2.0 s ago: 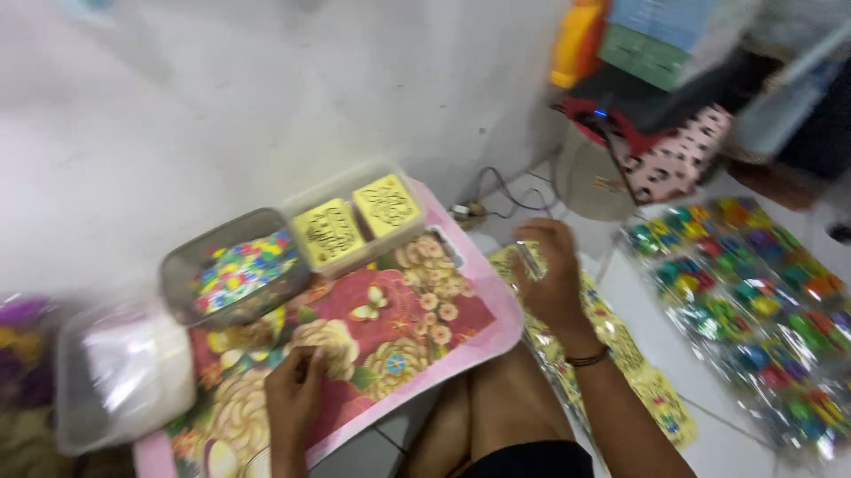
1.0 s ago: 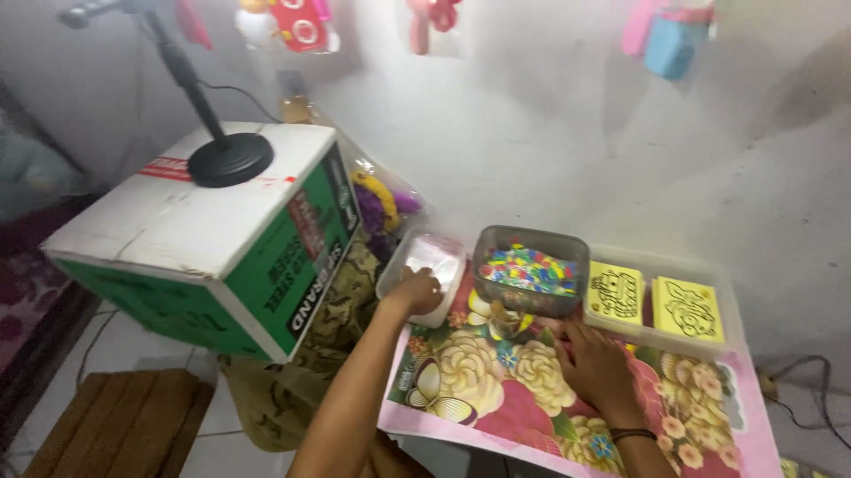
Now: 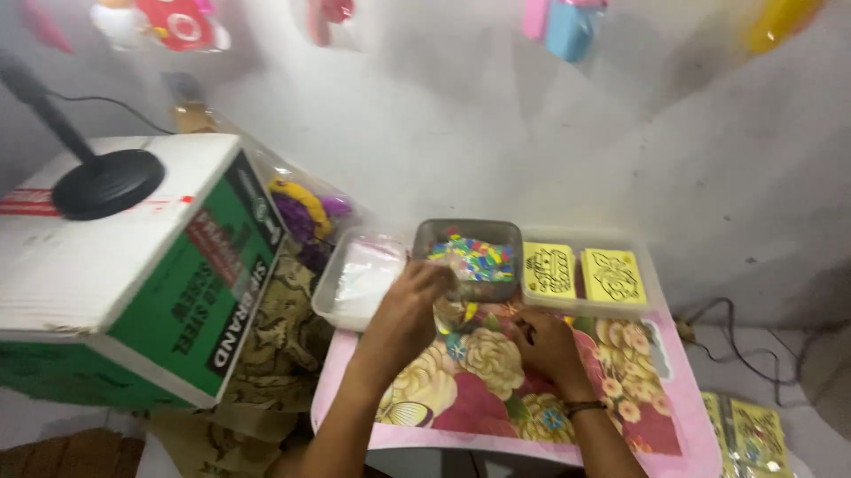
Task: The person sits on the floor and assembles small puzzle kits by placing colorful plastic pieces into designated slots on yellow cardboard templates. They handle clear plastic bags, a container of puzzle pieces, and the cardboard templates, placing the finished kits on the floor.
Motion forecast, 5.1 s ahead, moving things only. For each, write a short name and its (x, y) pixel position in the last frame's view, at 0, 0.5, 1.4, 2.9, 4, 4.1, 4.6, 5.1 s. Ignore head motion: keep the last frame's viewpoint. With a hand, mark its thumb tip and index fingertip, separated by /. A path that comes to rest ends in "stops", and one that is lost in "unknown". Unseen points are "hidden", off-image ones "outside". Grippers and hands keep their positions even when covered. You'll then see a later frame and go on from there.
clear plastic bag: (448, 303) (521, 348) (517, 339) (523, 335) (509, 344) (511, 340) (501, 343) (495, 347)
yellow fish picture card: (613, 276) (613, 276) (613, 276) (613, 276) (614, 266) (616, 267) (632, 253) (554, 338)
left hand: (422, 303)/(452, 294) (480, 364)/(509, 363) (488, 336)/(491, 337) (491, 333)/(494, 356) (476, 330)/(488, 346) (475, 331)/(489, 345) (469, 327)/(483, 343) (472, 329)/(482, 343)
right hand: (510, 330)/(512, 325) (529, 323)/(517, 315) (536, 326)/(531, 319) (562, 310)/(557, 343) (604, 287)/(610, 291) (612, 285)/(613, 288) (649, 273)/(645, 255) (596, 348)/(568, 322)

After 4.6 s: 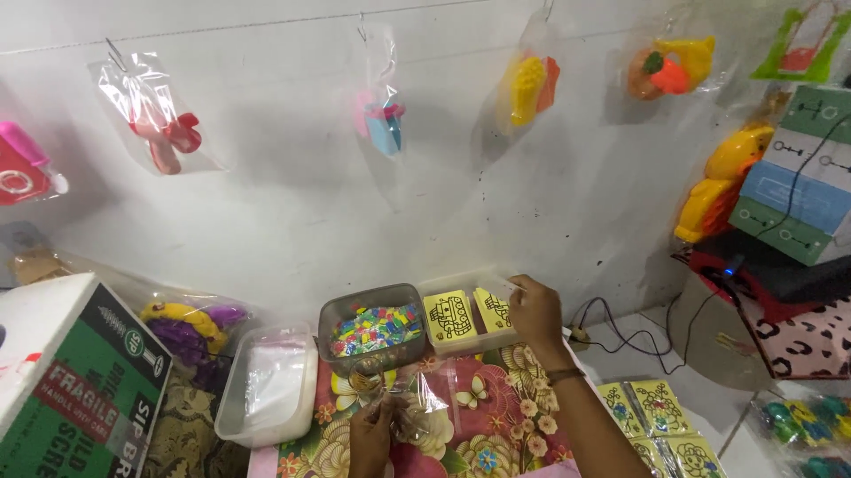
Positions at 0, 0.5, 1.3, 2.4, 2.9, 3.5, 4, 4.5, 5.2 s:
clear plastic bag: (423, 401) (418, 407) (423, 398) (424, 393) (426, 394) (433, 408) (431, 407) (439, 398) (448, 392)
yellow fish picture card: (500, 283) (464, 379) (485, 367) (485, 380) (483, 383) (478, 393) (465, 390) (458, 387) (440, 393)
left hand: (389, 397)/(407, 408) (391, 398)/(405, 408) (389, 394)/(406, 400) (400, 397)/(409, 402) (399, 397)/(412, 407) (408, 406)/(423, 420) (395, 396)/(417, 410) (400, 397)/(420, 408) (416, 409)/(420, 409)
right hand: (518, 295)/(511, 281) (502, 374)/(473, 359) (499, 365)/(495, 341) (495, 368)/(490, 352) (489, 367)/(486, 355) (472, 387)/(477, 361) (475, 379)/(477, 347) (474, 372)/(474, 357) (472, 373)/(467, 359)

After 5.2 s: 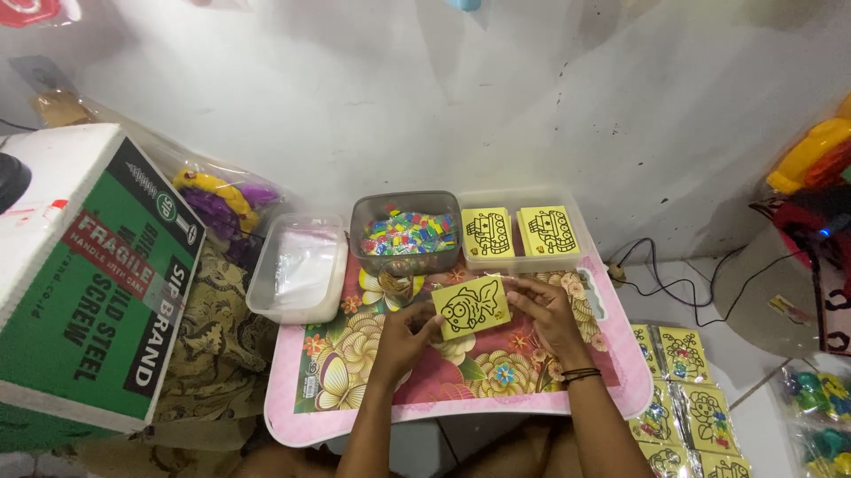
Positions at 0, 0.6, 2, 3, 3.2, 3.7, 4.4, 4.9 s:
clear plastic bag: (479, 307) (470, 308) (468, 306) (464, 306) (464, 305) (463, 302) (464, 296) (460, 304)
yellow fish picture card: (471, 307) (458, 309) (455, 307) (451, 308) stops
left hand: (443, 317)/(446, 317) (443, 323)/(436, 288) (444, 319)/(441, 296) (445, 323)/(438, 312) (442, 322)/(440, 310) (438, 316)/(436, 303) stops
right hand: (508, 294)/(505, 279) (510, 298)/(503, 284) (502, 306)/(491, 296) (505, 310)/(493, 292) (501, 305)/(489, 286) (519, 290)/(503, 280) (545, 273)/(532, 271) (464, 221)/(456, 219)

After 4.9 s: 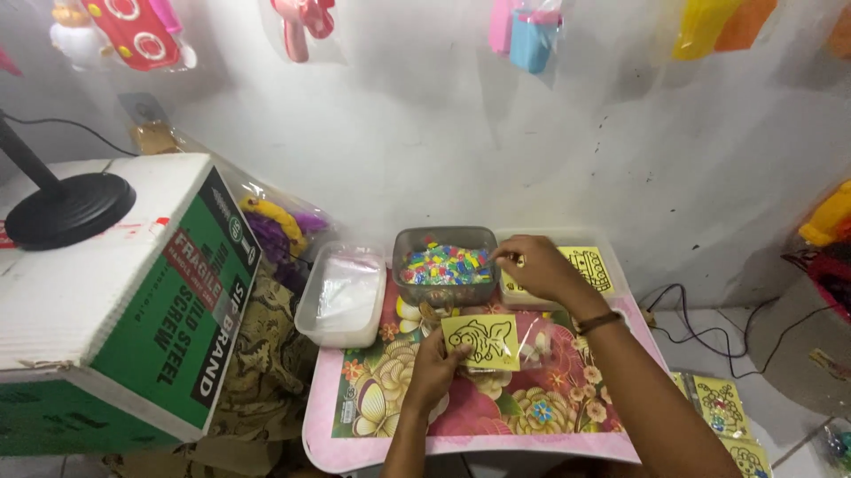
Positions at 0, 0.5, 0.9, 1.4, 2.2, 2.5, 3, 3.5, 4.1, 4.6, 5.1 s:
clear plastic bag: (495, 341) (490, 355) (493, 353) (489, 341) (493, 348) (492, 347) (498, 349) (497, 349) (502, 353) (506, 365) (500, 367)
yellow fish picture card: (480, 341) (478, 353) (480, 353) (475, 342) (480, 347) (479, 346) (483, 350) (484, 349) (488, 354) (493, 366) (486, 366)
small bunch of colorful plastic pieces: hidden hidden (471, 274) (558, 290) (513, 344) (523, 353) (510, 339) (510, 339) (511, 343) (500, 353) (493, 353)
left hand: (469, 348)/(469, 338) (468, 355)/(469, 344) (468, 355)/(467, 346) (463, 348)/(465, 339) (469, 354)/(468, 334) (467, 353)/(465, 332) (474, 358)/(471, 336) (476, 359)/(474, 340) (479, 365)/(476, 341) (481, 364)/(483, 364) (485, 362)/(478, 372)
right hand: (503, 261)/(495, 259) (478, 283)/(481, 285) (478, 284)/(470, 280) (565, 306)/(560, 280) (527, 345)/(536, 335) (535, 358)/(535, 325) (521, 346)/(523, 328) (517, 346)/(519, 329) (515, 347)/(516, 336) (507, 357)/(503, 344) (502, 366)/(504, 358)

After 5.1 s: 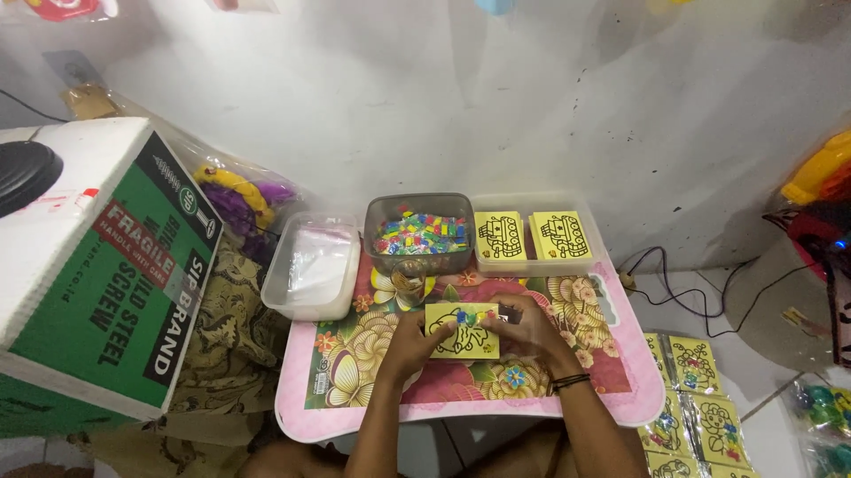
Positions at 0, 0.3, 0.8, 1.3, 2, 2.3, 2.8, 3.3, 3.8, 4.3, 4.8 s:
right hand: (479, 330)/(482, 322) (475, 320)/(477, 321) (476, 322)/(476, 315) (475, 322)/(478, 316) (476, 315)/(477, 311) (479, 309)/(479, 304) (479, 311)/(482, 309) (477, 316)/(485, 314) (475, 319)/(476, 312) (473, 320)/(477, 316) (480, 313)/(485, 318)

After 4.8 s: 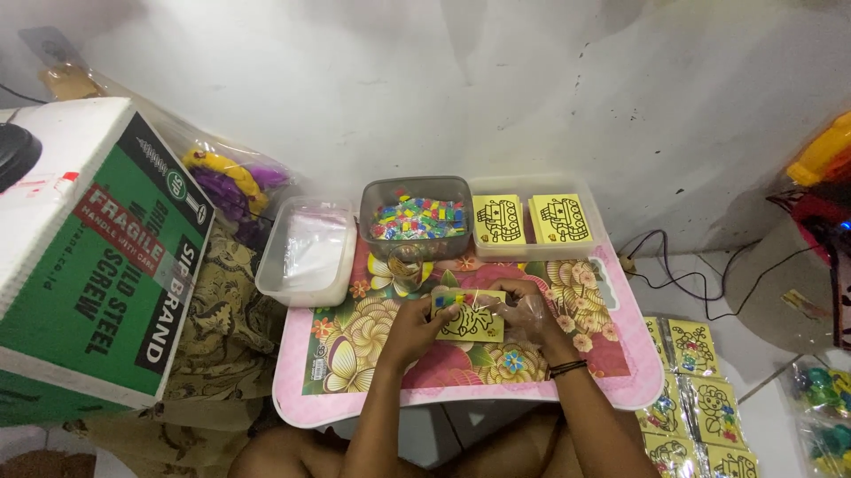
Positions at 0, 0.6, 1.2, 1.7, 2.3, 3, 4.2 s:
clear plastic bag: (481, 316) (482, 319) (480, 318) (472, 308) stops
left hand: (454, 308)/(454, 323) (460, 313)/(443, 335) (456, 309)/(444, 334) (457, 293)/(437, 327) (452, 298)/(441, 328) (449, 299)/(447, 321) (446, 301)/(451, 311)
right hand: (478, 301)/(482, 306) (474, 308)/(474, 302) (475, 303)/(478, 301) (483, 296)/(492, 305) (486, 291)/(494, 304) (524, 265)/(508, 273) (568, 244)/(552, 259)

